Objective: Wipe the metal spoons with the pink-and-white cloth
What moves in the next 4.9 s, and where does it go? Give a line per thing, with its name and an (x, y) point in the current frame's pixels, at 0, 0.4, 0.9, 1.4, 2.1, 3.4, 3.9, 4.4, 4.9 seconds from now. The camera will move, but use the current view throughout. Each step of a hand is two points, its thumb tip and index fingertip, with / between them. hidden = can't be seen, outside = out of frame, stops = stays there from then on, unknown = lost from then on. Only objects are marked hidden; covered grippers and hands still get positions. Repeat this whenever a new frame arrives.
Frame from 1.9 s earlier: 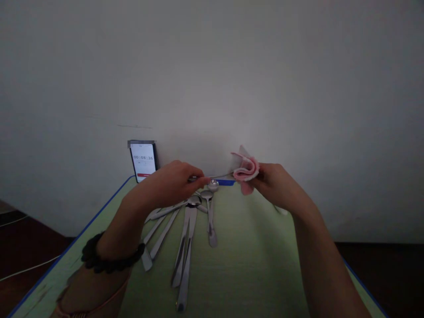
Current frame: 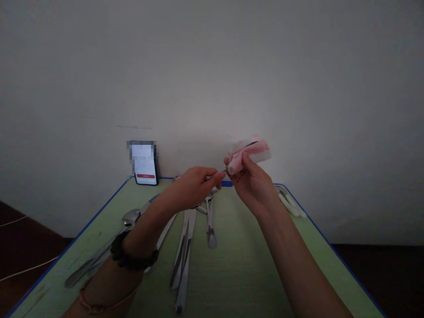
pink-and-white cloth: (248, 154) (248, 153) (248, 153) (248, 153) (248, 152) (251, 151) (239, 155) (268, 151) (250, 151)
long metal spoon: (225, 170) (225, 170) (225, 170) (226, 169) (225, 170) (228, 169) (234, 162) (236, 169) (234, 161)
left hand: (226, 174)/(220, 189) (226, 173)/(220, 189) (225, 173)/(220, 189) (225, 173)/(220, 189) (224, 174)/(219, 190) (225, 176)/(221, 191) (220, 179)/(215, 192) (221, 180)/(213, 198) (219, 174)/(215, 191)
right hand: (242, 149)/(239, 153) (242, 149)/(239, 154) (242, 149)/(238, 153) (242, 149)/(238, 154) (242, 149)/(239, 154) (245, 147)/(242, 153) (237, 153)/(229, 159) (265, 145)/(261, 146) (245, 146)/(242, 152)

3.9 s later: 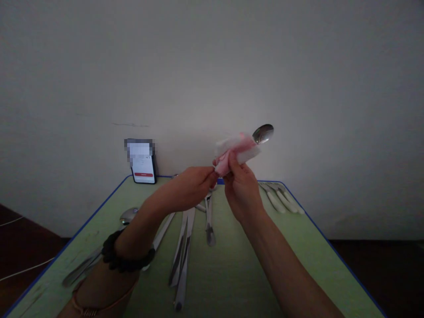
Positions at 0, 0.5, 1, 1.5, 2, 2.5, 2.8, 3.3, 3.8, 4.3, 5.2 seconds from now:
pink-and-white cloth: (237, 151) (266, 148) (248, 148) (258, 148) (258, 147) (252, 152) (265, 147) (255, 137) (253, 145) (235, 185) (235, 186)
long metal spoon: (232, 159) (234, 165) (232, 158) (232, 163) (231, 163) (227, 165) (234, 159) (230, 159) (230, 168) (222, 200) (222, 204)
left hand: (218, 176)/(213, 189) (219, 177)/(211, 195) (217, 171)/(213, 188) (218, 172)/(212, 190) (219, 173)/(211, 192) (219, 171)/(210, 191) (216, 160)/(212, 188) (214, 168)/(198, 191) (221, 182)/(210, 201) (213, 212)/(207, 214) (213, 218)/(215, 211)
right hand: (235, 149)/(227, 156) (263, 141)/(260, 143) (243, 143)/(240, 148) (256, 144)/(253, 144) (253, 141)/(250, 143) (250, 147)/(246, 147) (262, 140)/(257, 141) (253, 135)/(246, 140) (251, 144)/(246, 147) (235, 185)/(231, 188) (238, 185)/(230, 184)

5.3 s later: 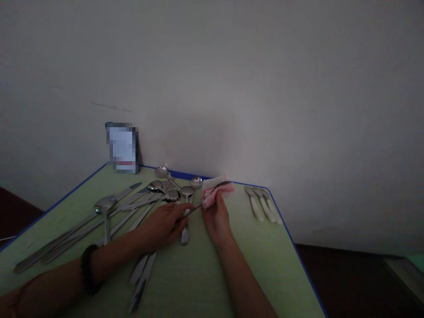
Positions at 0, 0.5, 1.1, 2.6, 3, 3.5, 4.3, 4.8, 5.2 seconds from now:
pink-and-white cloth: (217, 190) (214, 188) (208, 190) (206, 188) (208, 189) (211, 189) (208, 189) (200, 192) (200, 192)
long metal spoon: (200, 206) (198, 203) (194, 199) (192, 201) (193, 203) (194, 203) (194, 202) stops
left hand: (186, 219)/(193, 208) (187, 215)/(192, 207) (183, 209)/(194, 197) (183, 210)/(189, 200) (183, 215)/(191, 205) (184, 213)/(181, 215) (183, 215)/(181, 223) (185, 217)/(181, 226) (186, 218)/(180, 227)
right hand: (219, 189)/(212, 189) (213, 189)/(210, 190) (209, 190)/(203, 195) (209, 187)/(204, 190) (210, 186)/(206, 189) (213, 187)/(208, 187) (209, 187)/(205, 187) (200, 192)/(197, 194) (200, 193)/(197, 192)

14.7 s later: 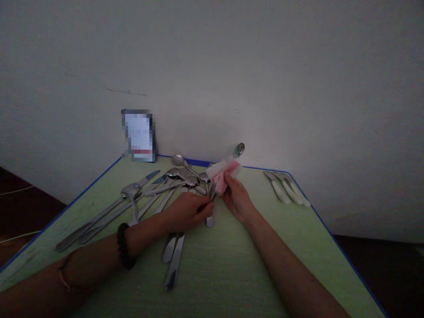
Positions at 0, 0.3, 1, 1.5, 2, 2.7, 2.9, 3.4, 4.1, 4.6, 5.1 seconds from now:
pink-and-white cloth: (223, 173) (223, 173) (235, 172) (237, 172) (233, 173) (234, 172) (231, 173) (224, 175) (224, 174) (241, 171) (245, 169)
long metal spoon: (216, 184) (216, 184) (221, 197) (220, 197) (211, 198) (212, 198) (211, 198) (210, 199) (212, 195) (217, 190) (216, 181)
left hand: (212, 206)/(204, 215) (212, 206)/(204, 215) (209, 219)/(197, 225) (205, 223)/(206, 224) (211, 206)/(200, 217) (211, 206)/(198, 218) (211, 205)/(198, 217) (212, 205)/(200, 216) (212, 200)/(202, 214) (212, 197)/(215, 206) (208, 187)/(206, 195)
right hand: (225, 171)/(220, 175) (225, 171)/(220, 175) (239, 166)/(232, 170) (237, 169)/(235, 170) (231, 170)/(229, 171) (234, 170)/(230, 169) (230, 170)/(226, 172) (225, 171)/(220, 173) (224, 173)/(221, 175) (240, 167)/(238, 168) (250, 167)/(242, 166)

